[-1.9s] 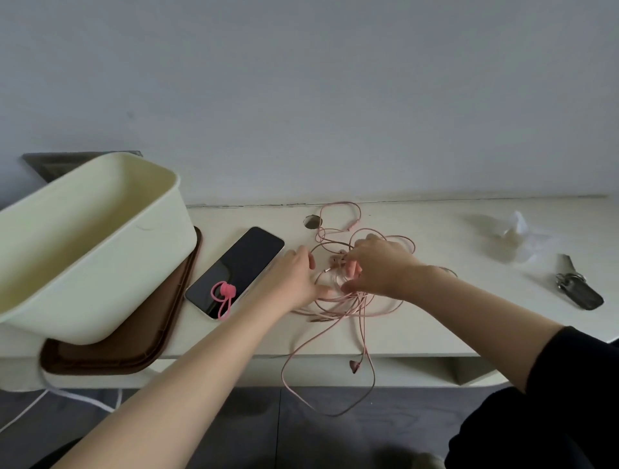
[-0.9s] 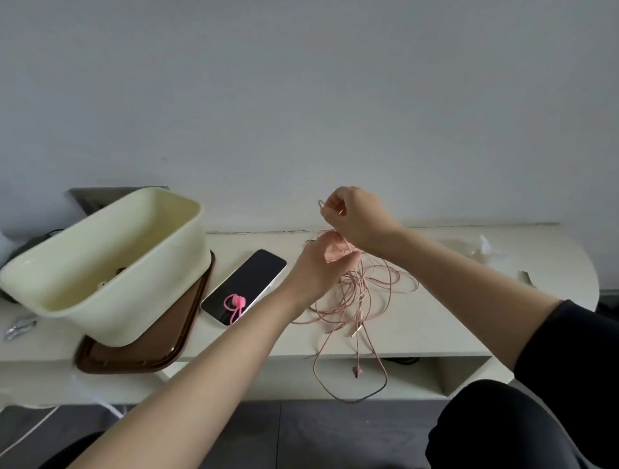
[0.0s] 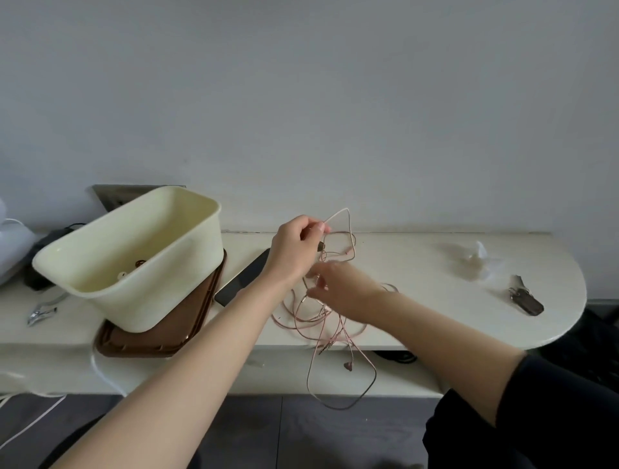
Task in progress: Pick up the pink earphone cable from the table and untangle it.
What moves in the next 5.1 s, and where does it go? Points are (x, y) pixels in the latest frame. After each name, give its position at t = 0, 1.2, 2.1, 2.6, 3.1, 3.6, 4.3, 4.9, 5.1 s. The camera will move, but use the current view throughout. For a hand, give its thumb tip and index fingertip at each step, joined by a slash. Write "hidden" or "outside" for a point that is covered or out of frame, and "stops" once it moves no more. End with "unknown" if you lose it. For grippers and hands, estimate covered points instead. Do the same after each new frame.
tangled pink earphone cables: (329, 319) (328, 295) (323, 302) (325, 304) (334, 300) (337, 302) (335, 309) (337, 296) (333, 309)
left hand: (316, 222)/(328, 229) (302, 253)/(318, 267) (252, 265)/(236, 234) (268, 231)/(282, 239) (254, 250)/(268, 254) (306, 248)/(299, 224) (250, 261)/(255, 264) (297, 277)/(293, 263) (327, 277)/(320, 253)
right hand: (307, 290)/(307, 277) (307, 324)/(317, 323) (316, 230)/(314, 239) (306, 252)/(306, 260) (363, 191)/(356, 198) (311, 233)/(308, 239) (360, 294)/(359, 298) (339, 250)/(335, 257) (320, 280)/(315, 282)

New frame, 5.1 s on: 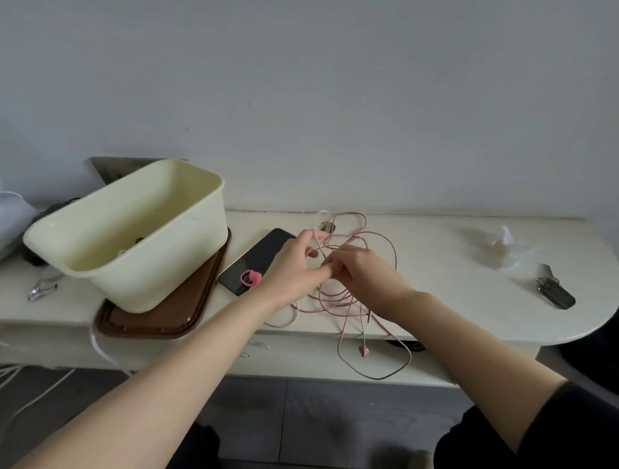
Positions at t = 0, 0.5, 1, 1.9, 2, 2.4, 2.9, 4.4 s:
tangled pink earphone cables: (343, 296) (345, 284) (346, 258) (340, 285) (340, 286) (342, 290) (331, 273) (331, 273)
left hand: (338, 262)/(330, 236) (298, 224)/(303, 238) (284, 250)/(281, 253) (279, 248)/(272, 265) (293, 254)/(279, 267) (317, 244)/(307, 219) (320, 235)/(330, 239) (308, 246)/(321, 251)
right hand: (330, 264)/(324, 266) (348, 255)/(352, 260) (357, 223)/(353, 223) (345, 261)/(342, 261) (341, 264)/(337, 264) (343, 256)/(341, 260) (331, 240)/(332, 239) (354, 257)/(334, 241)

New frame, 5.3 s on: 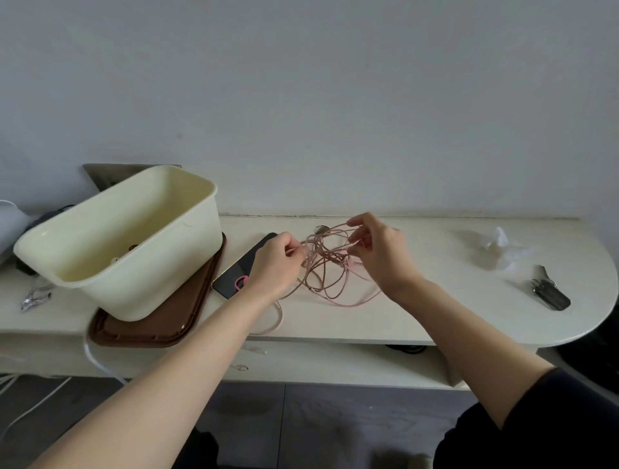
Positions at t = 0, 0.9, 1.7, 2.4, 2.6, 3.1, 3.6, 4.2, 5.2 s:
tangled pink earphone cables: (326, 261) (330, 269) (331, 271) (334, 269) (332, 272) (332, 268) (327, 273) (330, 277) (337, 275)
left hand: (306, 244)/(303, 254) (309, 260)/(309, 267) (317, 253)/(319, 258) (319, 264)/(312, 252) (321, 269)/(319, 262) (326, 243)/(327, 247) (319, 237)/(324, 245) (325, 240)/(326, 246) (325, 262)/(322, 270)
right hand: (352, 250)/(347, 226) (352, 246)/(340, 249) (341, 252)/(338, 248) (366, 255)/(353, 245) (352, 259)/(343, 255) (335, 268)/(336, 242) (324, 256)/(327, 250) (326, 252)/(333, 259) (337, 248)/(343, 253)

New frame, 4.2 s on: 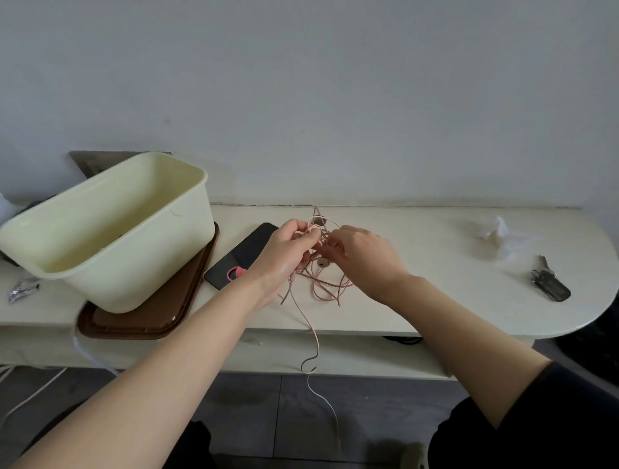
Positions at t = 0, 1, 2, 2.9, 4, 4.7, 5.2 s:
tangled pink earphone cables: (323, 268) (331, 266) (328, 273) (328, 263) (321, 278) (321, 282) (328, 285)
left hand: (318, 230)/(319, 236) (319, 252)/(315, 261) (326, 251)/(329, 247) (320, 237)/(318, 244) (307, 252)/(314, 251) (311, 252)/(317, 249) (321, 268)/(326, 268)
right hand: (320, 242)/(327, 249) (331, 238)/(338, 243) (328, 237)/(328, 241) (332, 239)/(332, 239) (328, 252)/(329, 225) (334, 257)/(335, 261) (336, 245)/(314, 230)

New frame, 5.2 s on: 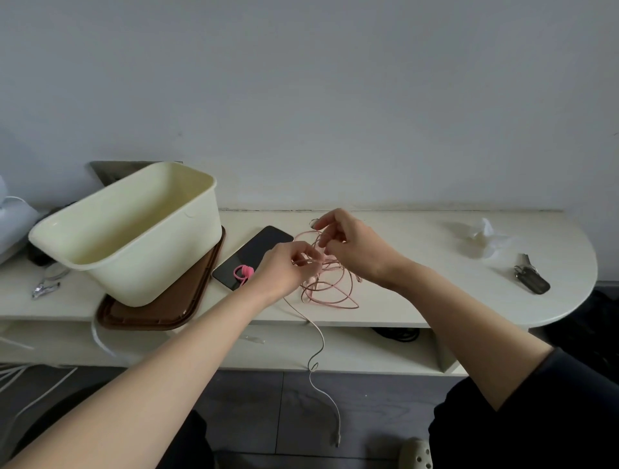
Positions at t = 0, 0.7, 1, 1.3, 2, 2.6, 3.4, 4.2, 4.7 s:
tangled pink earphone cables: (326, 276) (326, 280) (326, 270) (328, 269) (329, 273) (323, 282) (325, 259) (321, 267) (321, 262)
left hand: (320, 262)/(324, 261) (323, 257)/(324, 251) (314, 247)/(313, 253) (318, 258)/(314, 241) (318, 258)/(313, 257) (326, 258)/(325, 273) (297, 221)/(290, 238) (318, 251)/(321, 259) (299, 249)/(303, 258)
right hand: (333, 239)/(313, 226) (319, 243)/(331, 264) (334, 215)/(328, 236) (332, 218)/(328, 234) (378, 218)/(376, 226) (321, 278)/(326, 267) (344, 247)/(350, 236) (325, 256)/(326, 246) (345, 237)/(344, 239)

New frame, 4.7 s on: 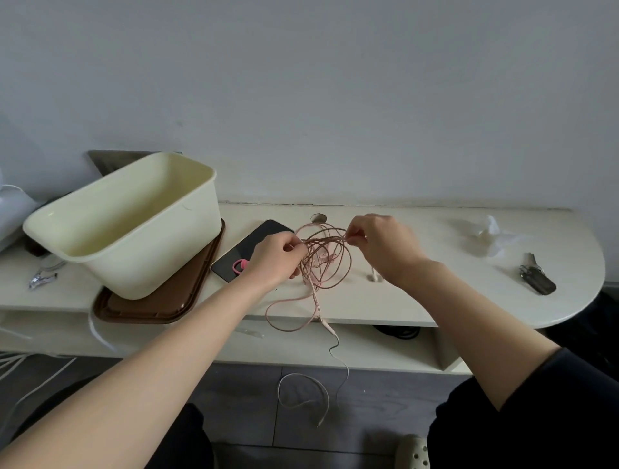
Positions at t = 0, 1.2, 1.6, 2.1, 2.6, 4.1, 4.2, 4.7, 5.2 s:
tangled pink earphone cables: (322, 259) (327, 266) (322, 273) (323, 261) (314, 276) (334, 261) stops
left hand: (300, 245)/(304, 254) (315, 239)/(319, 250) (318, 238)/(319, 250) (287, 199)/(295, 209) (305, 214)/(312, 224) (326, 256)/(322, 248) (323, 252)/(319, 236) (348, 253)/(340, 246) (349, 255)/(333, 255)
right hand: (348, 234)/(346, 235) (331, 252)/(339, 250) (321, 241)/(324, 244) (351, 252)/(351, 248) (325, 281)/(308, 263) (358, 204)/(359, 212) (355, 204)/(357, 211) (356, 199)/(356, 208) (358, 204)/(356, 214)

